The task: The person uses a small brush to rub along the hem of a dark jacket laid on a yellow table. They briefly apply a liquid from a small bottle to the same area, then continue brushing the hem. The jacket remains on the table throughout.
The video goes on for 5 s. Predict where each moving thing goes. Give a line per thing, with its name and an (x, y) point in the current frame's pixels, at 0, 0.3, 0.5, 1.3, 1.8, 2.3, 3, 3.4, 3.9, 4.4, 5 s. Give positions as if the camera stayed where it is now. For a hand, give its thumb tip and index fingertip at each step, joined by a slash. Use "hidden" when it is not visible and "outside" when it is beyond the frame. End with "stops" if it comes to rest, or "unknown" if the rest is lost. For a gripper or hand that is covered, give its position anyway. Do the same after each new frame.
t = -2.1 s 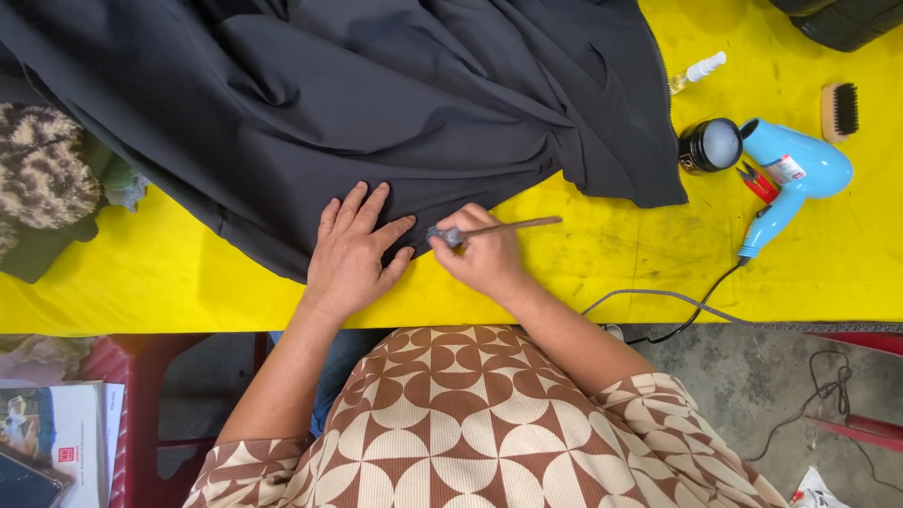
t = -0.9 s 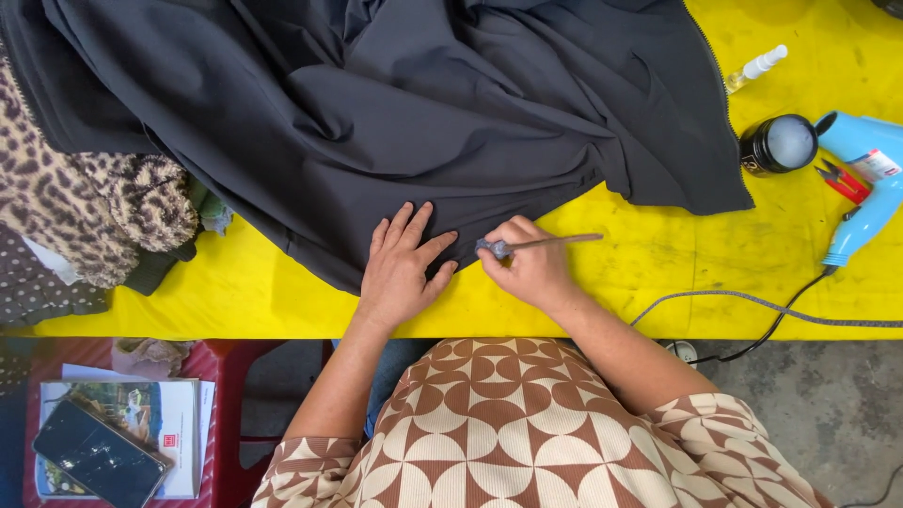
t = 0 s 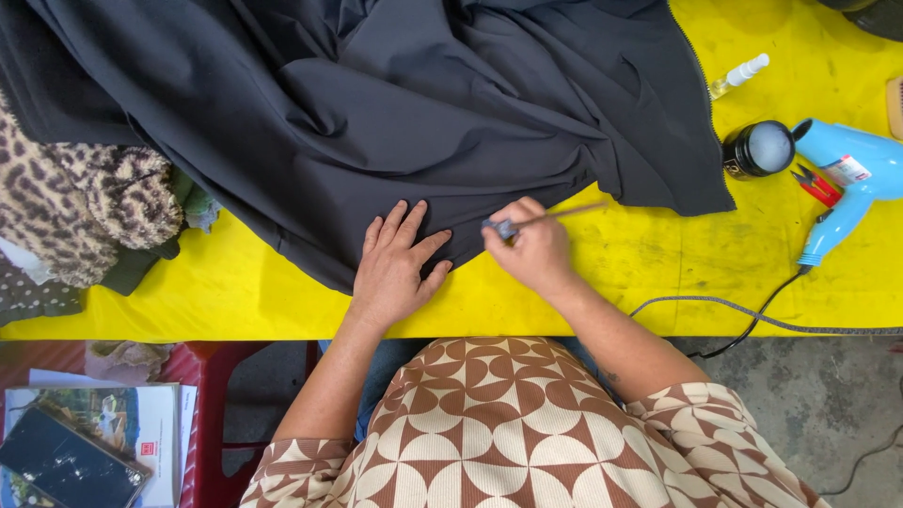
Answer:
small brush with thin wooden handle and gray wrapped tip: (542, 217) (542, 224) (548, 216) (545, 230) (546, 227) (545, 241) (576, 198) (564, 222) (546, 224) (545, 223) (561, 213)
left hand: (447, 266)/(448, 237) (445, 267)/(447, 238) (444, 265)/(445, 237) (473, 271)/(480, 252) stops
right hand: (486, 234)/(497, 225) (488, 237)/(500, 228) (493, 232)/(504, 221) (492, 237)/(501, 227) (493, 233)/(502, 224) (492, 239)/(498, 233) (524, 209)/(536, 199) (509, 226)/(519, 217) (495, 234)/(502, 224) (500, 230)/(510, 220) (511, 224)/(522, 214)

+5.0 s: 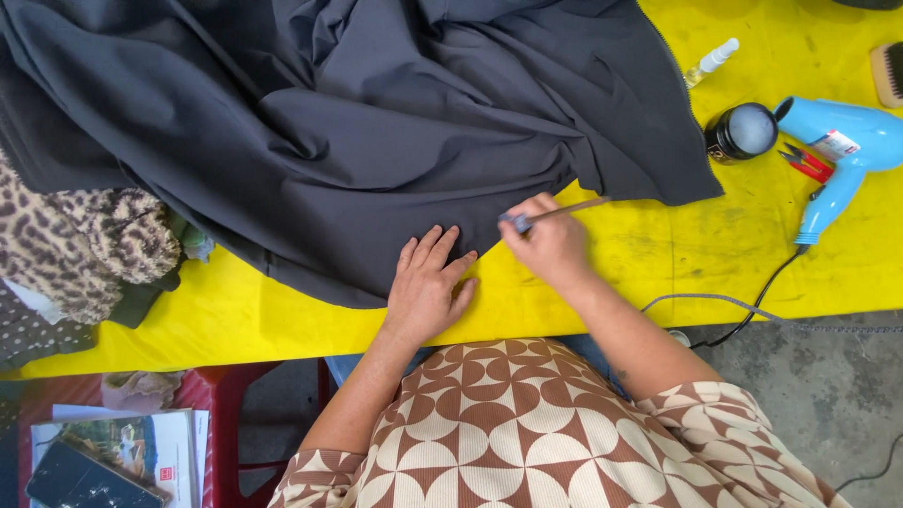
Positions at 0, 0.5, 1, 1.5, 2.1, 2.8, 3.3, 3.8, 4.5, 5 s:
small brush with thin wooden handle and gray wrapped tip: (552, 213) (566, 203) (560, 212) (548, 222) (567, 198) (569, 209) (533, 230) (586, 214) (538, 242) (537, 248)
left hand: (471, 282)/(472, 257) (466, 282)/(470, 262) (461, 278)/(470, 264) (461, 279)/(468, 266) (458, 278)/(467, 266) (451, 278)/(459, 267) (478, 279)/(481, 252) stops
right hand: (504, 228)/(514, 217) (514, 219)/(526, 209) (509, 227)/(519, 217) (502, 235)/(510, 226) (513, 220)/(523, 211) (510, 227)/(518, 215) (488, 243)/(495, 232) (528, 221)/(534, 214) (501, 243)/(505, 233) (500, 247)/(505, 240)

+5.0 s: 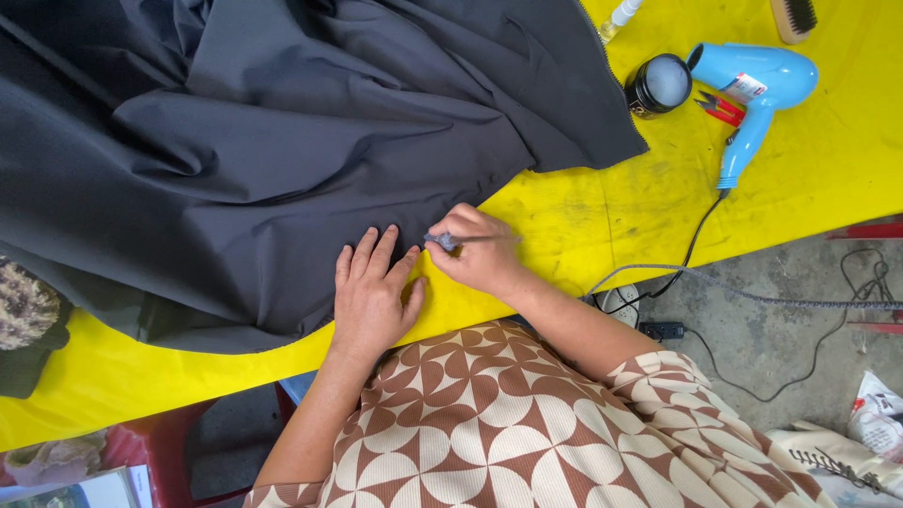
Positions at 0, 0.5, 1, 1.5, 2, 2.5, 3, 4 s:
small brush with thin wooden handle and gray wrapped tip: (470, 238) (471, 231) (490, 225) (481, 227) (477, 231) (482, 225) (488, 219) (497, 216)
left hand: (420, 282)/(416, 255) (420, 283)/(416, 254) (423, 283)/(418, 250) (438, 279)/(429, 245) stops
right hand: (431, 243)/(435, 235) (429, 240)/(435, 233) (441, 233)/(448, 229) (450, 232)/(455, 227) (432, 239)/(441, 232) (438, 236)/(448, 225) (443, 229)/(457, 222) (457, 223)/(469, 219)

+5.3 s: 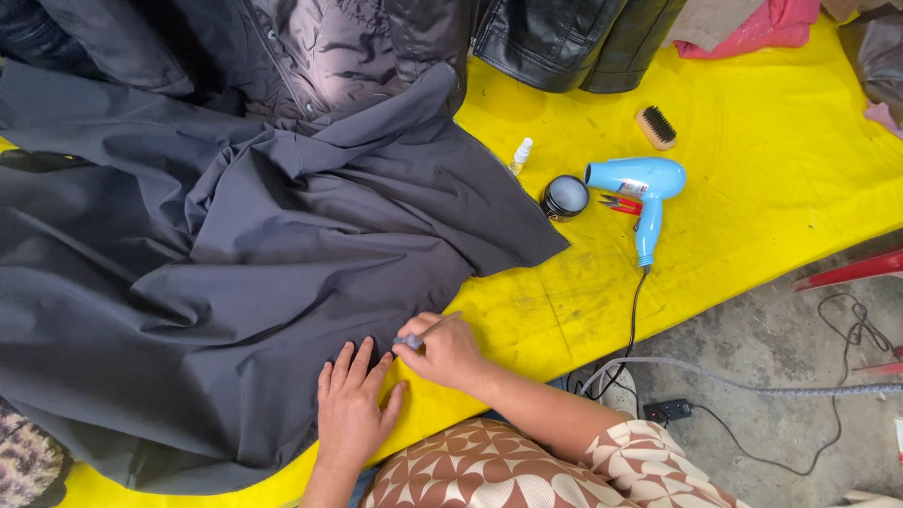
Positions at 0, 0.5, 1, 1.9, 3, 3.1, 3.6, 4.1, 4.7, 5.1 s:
small brush with thin wooden handle and gray wrapped tip: (426, 332) (418, 337) (422, 331) (442, 311) (420, 334) (432, 325) (427, 332) (429, 334) (451, 312) (438, 323)
right hand: (395, 345)/(407, 339) (393, 347)/(401, 339) (398, 340)/(407, 332) (406, 325)/(417, 321) (398, 341)/(409, 335) (407, 332)/(417, 327) (404, 337)/(415, 333) (403, 341)/(407, 334) (416, 330)/(422, 320) (403, 338)/(409, 330)

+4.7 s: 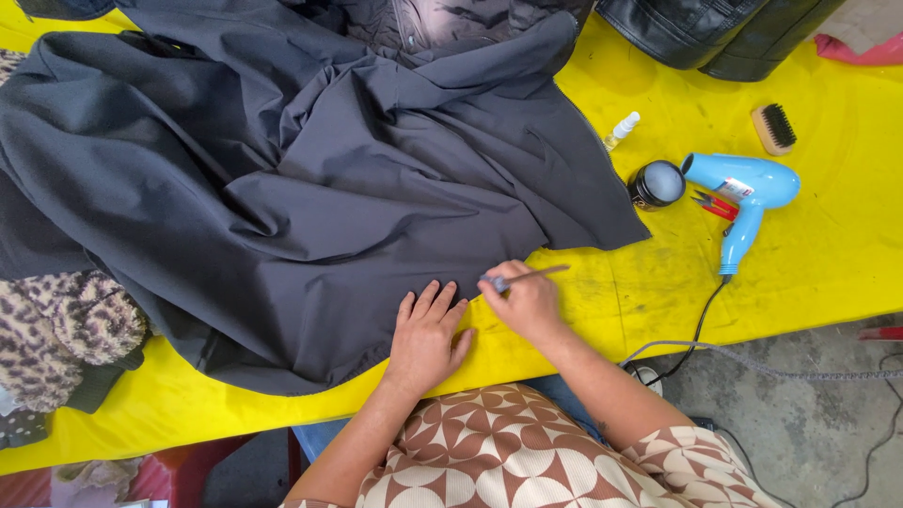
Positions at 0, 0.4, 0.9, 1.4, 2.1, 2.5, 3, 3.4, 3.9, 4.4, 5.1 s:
small brush with thin wooden handle and gray wrapped tip: (521, 277) (506, 285) (509, 287) outside (573, 245) (516, 282) (520, 288) (514, 301) (513, 302) (510, 299) (540, 282)
right hand: (482, 287)/(490, 279) (469, 292)/(476, 285) (470, 296)/(477, 289) outside (500, 281)/(503, 286) (490, 283)/(499, 277) (487, 283)/(491, 272) (474, 296)/(479, 289) (477, 298)/(482, 295) (478, 296)/(485, 294) (503, 279)/(509, 279)

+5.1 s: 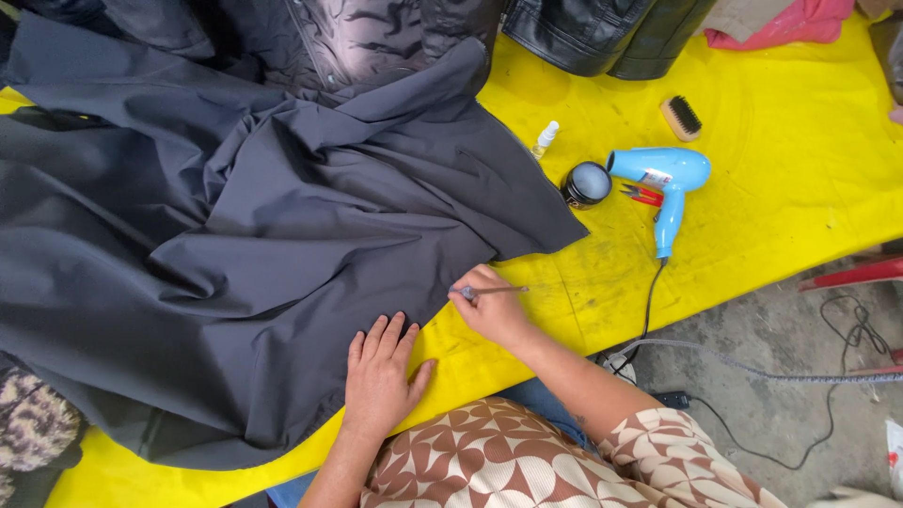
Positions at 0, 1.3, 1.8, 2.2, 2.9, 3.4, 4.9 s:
small brush with thin wooden handle and gray wrapped tip: (488, 291) (452, 323) (454, 311) (446, 321) (468, 293) (466, 286) (495, 268)
right hand: (452, 294)/(459, 293) (424, 321)/(428, 317) (426, 309)/(433, 307) (419, 319)/(424, 317) (440, 297)/(444, 293) (442, 292)/(446, 288) (466, 275)/(471, 268)

